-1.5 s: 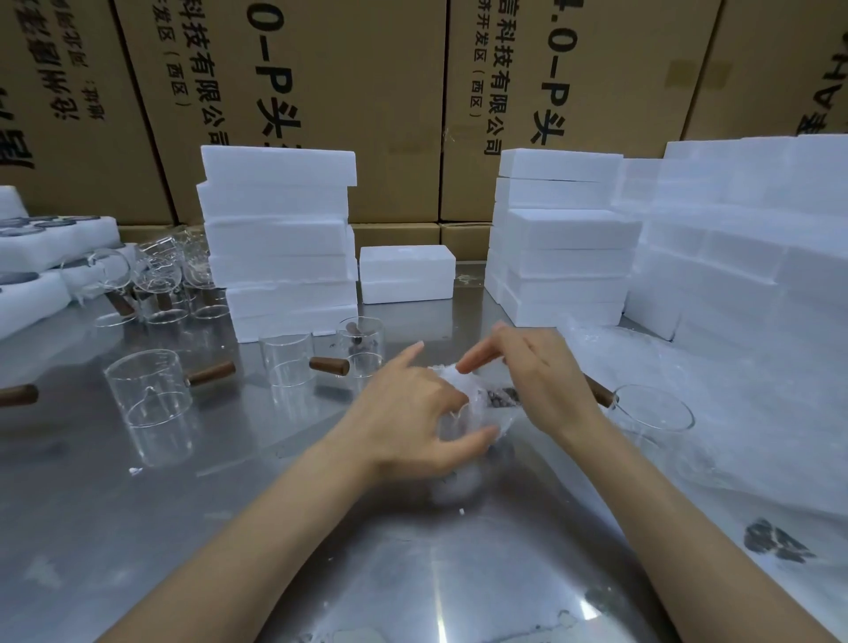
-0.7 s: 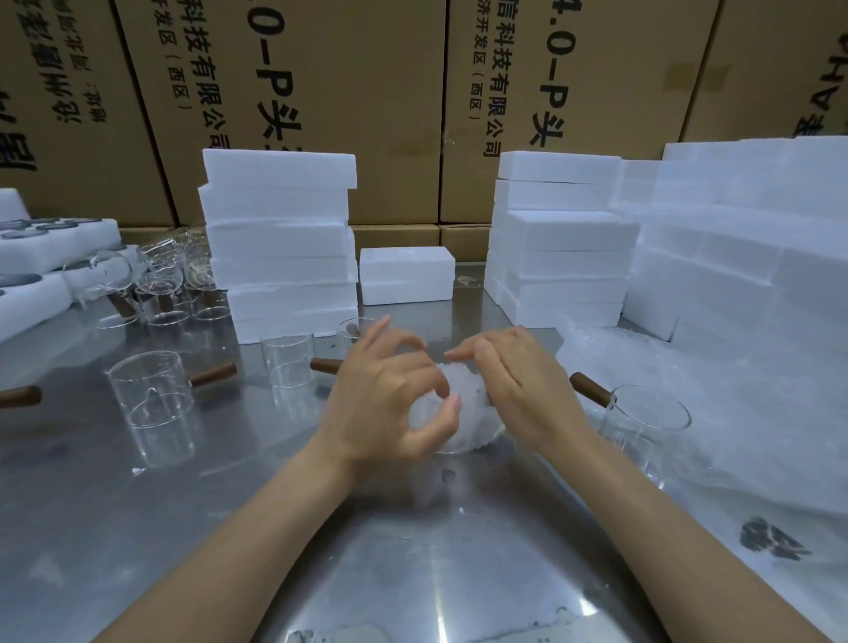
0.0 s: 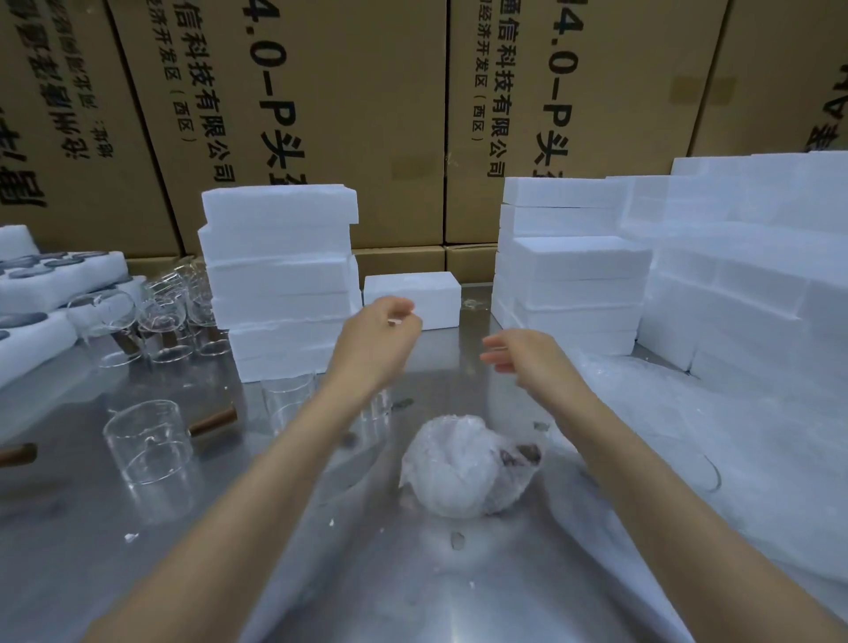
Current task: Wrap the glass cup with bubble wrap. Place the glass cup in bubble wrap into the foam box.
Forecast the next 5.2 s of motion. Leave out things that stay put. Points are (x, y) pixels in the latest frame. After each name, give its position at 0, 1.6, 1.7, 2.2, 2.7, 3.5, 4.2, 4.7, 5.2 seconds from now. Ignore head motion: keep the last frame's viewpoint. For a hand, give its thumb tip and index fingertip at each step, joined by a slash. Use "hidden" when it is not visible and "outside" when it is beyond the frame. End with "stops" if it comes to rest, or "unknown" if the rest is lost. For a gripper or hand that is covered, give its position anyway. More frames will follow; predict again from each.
bubble-wrapped glass cup: (461, 465) (461, 465) (461, 465) (461, 465) (461, 465) (464, 465) (452, 364) (430, 366) (423, 383)
white foam box lid: (416, 288) (430, 299) (432, 305) (438, 333) (458, 362) (470, 365) (410, 227) (420, 234) (429, 259)
white foam box base: (428, 317) (431, 329) (433, 336) (439, 377) (458, 415) (440, 428) stops
left hand: (411, 311)/(420, 300) (389, 333)/(387, 340) (392, 338)/(388, 343) (383, 382)/(374, 372) (401, 435)/(371, 419) (437, 381)/(417, 334) (364, 272)/(364, 270) (370, 274)/(376, 278) (385, 287)/(396, 303)
right hand: (503, 335)/(479, 345) (482, 336)/(468, 328) (486, 344)/(471, 336) (510, 383)/(497, 373) (527, 410)/(516, 412) (518, 401)/(531, 444) (503, 324)/(510, 353) (464, 315)/(471, 347) (472, 360)/(472, 374)

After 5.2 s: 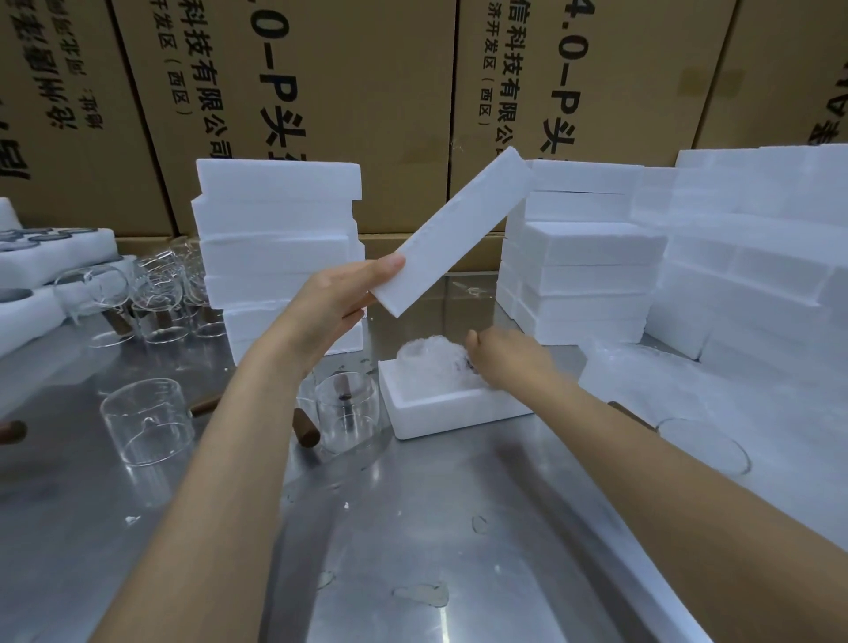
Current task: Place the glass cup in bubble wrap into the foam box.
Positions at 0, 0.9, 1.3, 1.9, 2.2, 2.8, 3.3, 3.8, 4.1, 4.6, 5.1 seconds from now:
white foam box lid: (453, 232) (461, 337) (461, 342) (457, 341) (460, 340) (456, 357) (462, 355) (485, 284) (590, 160) (603, 181) (607, 181)
white foam box base: (457, 403) (457, 403) (457, 403) (457, 403) (457, 403) (459, 417) (469, 415) (498, 339) (597, 204) (604, 221) (603, 218)
left hand: (408, 259)/(414, 280) (442, 342)/(420, 301) (438, 353)/(423, 305) (434, 363)/(423, 310) (440, 365)/(424, 313) (434, 394)/(423, 322) (427, 413)/(416, 319) (451, 350)/(427, 248) (558, 204)/(508, 129) (581, 211)/(536, 160) (588, 208)/(560, 199)
right hand: (485, 345)/(484, 359) (539, 320)/(527, 329) (538, 324)/(534, 333) (540, 319)/(538, 328) (543, 314)/(541, 329) (532, 335)/(539, 352) (535, 331)/(532, 331) (558, 255)/(553, 267) (656, 127)/(660, 141) (654, 157)/(652, 165) (670, 161)/(669, 175)

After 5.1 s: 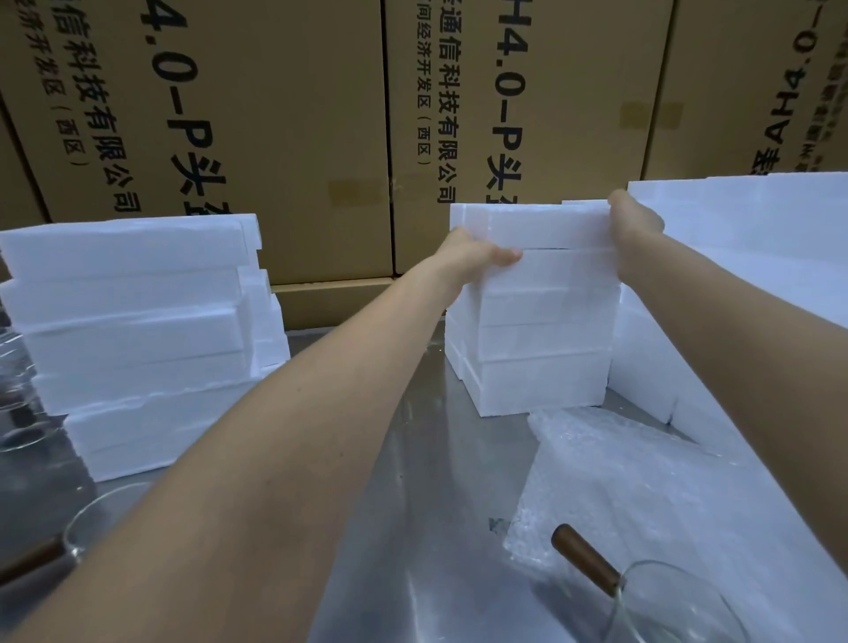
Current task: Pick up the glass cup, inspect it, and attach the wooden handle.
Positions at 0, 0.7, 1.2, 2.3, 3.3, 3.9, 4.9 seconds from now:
glass cup with wooden handle: (673, 613) (666, 629) (470, 516) (381, 522) (399, 525) (371, 545) (358, 523)
left hand: (523, 260)/(496, 247) (445, 581)/(426, 490) outside/(432, 515) (429, 582)/(379, 503) (370, 562)/(390, 481) (419, 569)/(376, 512) (378, 509)/(381, 495)
right hand: (611, 203)/(613, 216) (534, 571)/(585, 592) (495, 475)/(512, 489) (448, 457)/(441, 533) (478, 450)/(451, 563) (443, 465)/(439, 541) (425, 480)/(424, 574)

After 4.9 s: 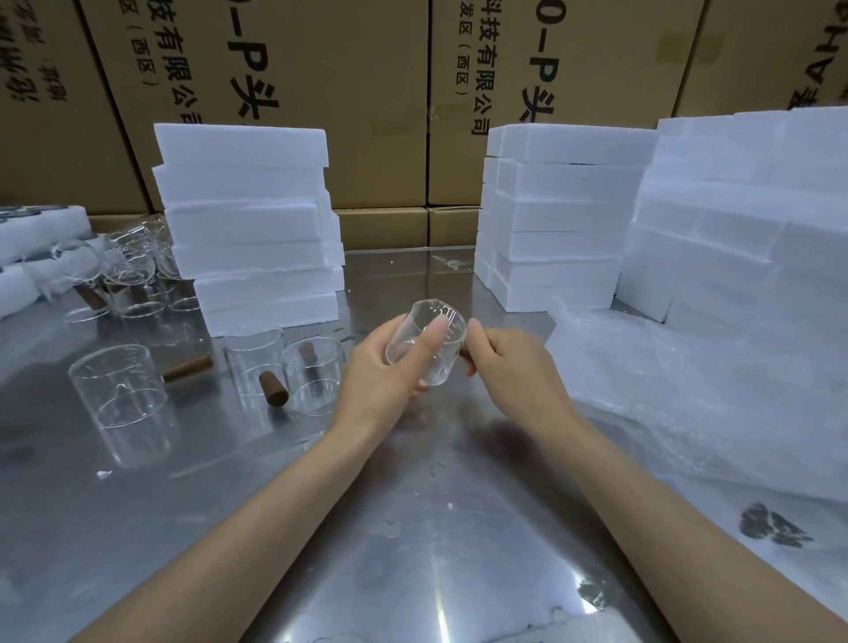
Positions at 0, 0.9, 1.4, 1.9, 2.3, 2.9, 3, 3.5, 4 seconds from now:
glass cup with wooden handle: (427, 342) (442, 345) (448, 336) (428, 355) (427, 354) (423, 354) (424, 353) (405, 333) (430, 329)
left hand: (449, 314)/(446, 318) (434, 314)/(448, 302) (466, 373)/(448, 304) (426, 312)/(415, 321) (454, 335)/(451, 336) (445, 354)/(439, 314) (447, 356)/(443, 312) (433, 325)/(410, 301) (446, 365)/(415, 298)
right hand: (474, 316)/(472, 374) (478, 359)/(482, 384) (474, 364)/(483, 380) (472, 337)/(477, 391) (468, 313)/(474, 353) (464, 361)/(467, 384) (466, 371)/(477, 381) (456, 317)/(446, 336) (471, 313)/(459, 325)

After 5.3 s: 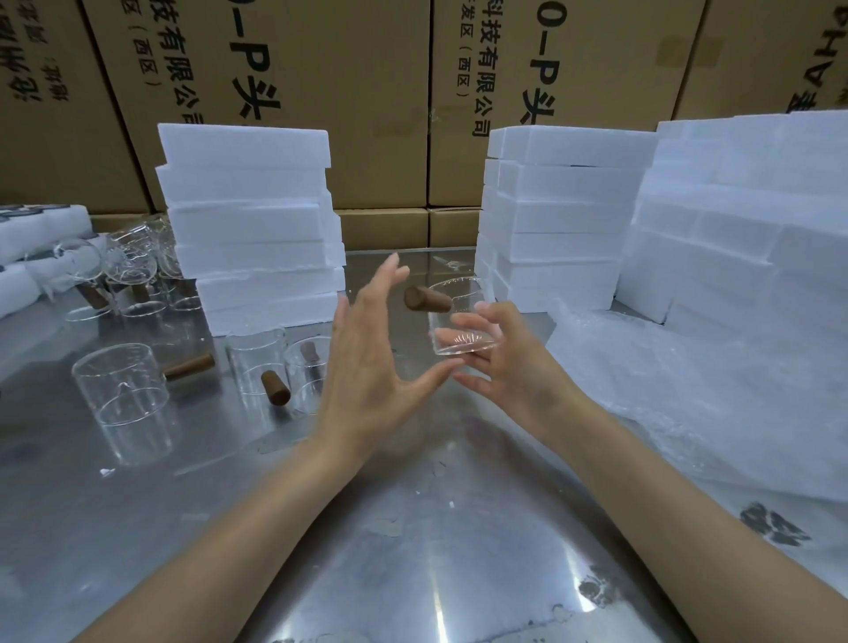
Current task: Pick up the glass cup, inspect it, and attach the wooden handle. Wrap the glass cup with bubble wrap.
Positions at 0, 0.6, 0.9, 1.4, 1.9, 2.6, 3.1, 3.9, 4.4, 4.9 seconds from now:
glass cup with wooden handle: (462, 316) (437, 326) (430, 319) (430, 334) (443, 367) (447, 366) (446, 366) hidden hidden (456, 365)
bubble wrap sheet: hidden hidden hidden (630, 369) (630, 369) (606, 363) (611, 328) (444, 336) (436, 327) (471, 306)
left hand: (462, 352)/(396, 257) (440, 351)/(431, 282) (466, 350)/(398, 270) (437, 343)/(428, 319) (452, 383)/(440, 339) (458, 375)/(423, 317) (453, 365)/(423, 313) (409, 311)/(411, 312) (344, 272)/(367, 281) (479, 354)/(455, 292)
right hand: (469, 309)/(446, 320) (418, 345)/(447, 304) (439, 325)/(457, 304) (477, 295)/(476, 306) (497, 341)/(489, 349) (625, 358)/(622, 337) (598, 267)/(584, 241) (501, 289)/(504, 252) (511, 273)/(498, 309) (537, 292)/(518, 309)

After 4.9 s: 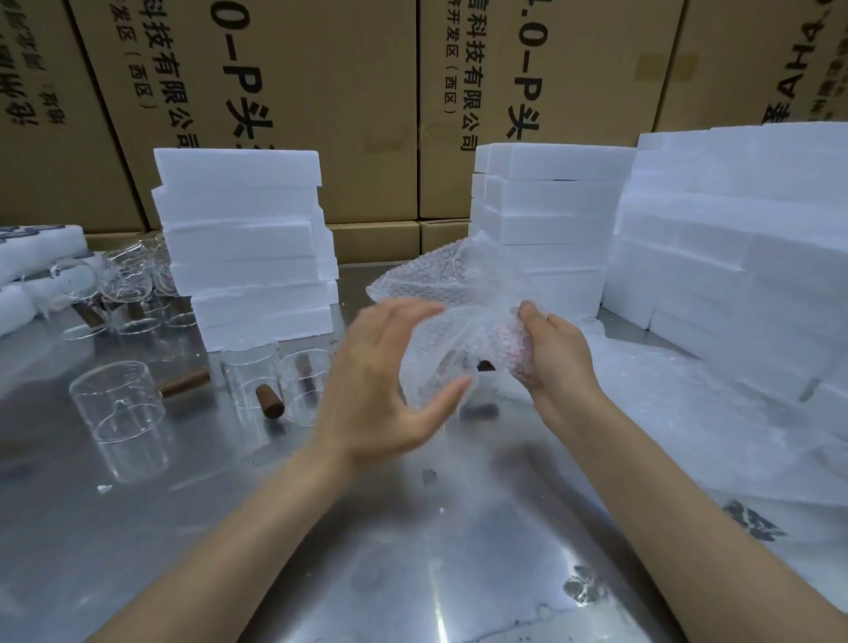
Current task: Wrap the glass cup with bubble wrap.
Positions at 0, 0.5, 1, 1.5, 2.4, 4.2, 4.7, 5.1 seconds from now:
glass cup with wooden handle: (443, 375) (436, 376) (419, 394) (403, 432) (417, 360) (440, 352) (432, 367) (441, 356)
bubble wrap sheet: (457, 318) (418, 312) (420, 324) (413, 325) (395, 312) (485, 359) (497, 381) (499, 375)
left hand: (465, 364)/(440, 305) (359, 302)/(344, 302) (377, 346)/(368, 286) (385, 358)/(379, 286) (425, 360)/(446, 307) (420, 378)/(422, 320) (477, 394)/(444, 298) (433, 389)/(428, 308)
right hand: (521, 302)/(504, 319) (497, 322)/(491, 346) (446, 360)/(447, 387) (438, 381)/(442, 400) (436, 344)/(435, 339) (484, 332)/(475, 325) (483, 361)/(478, 359) unknown

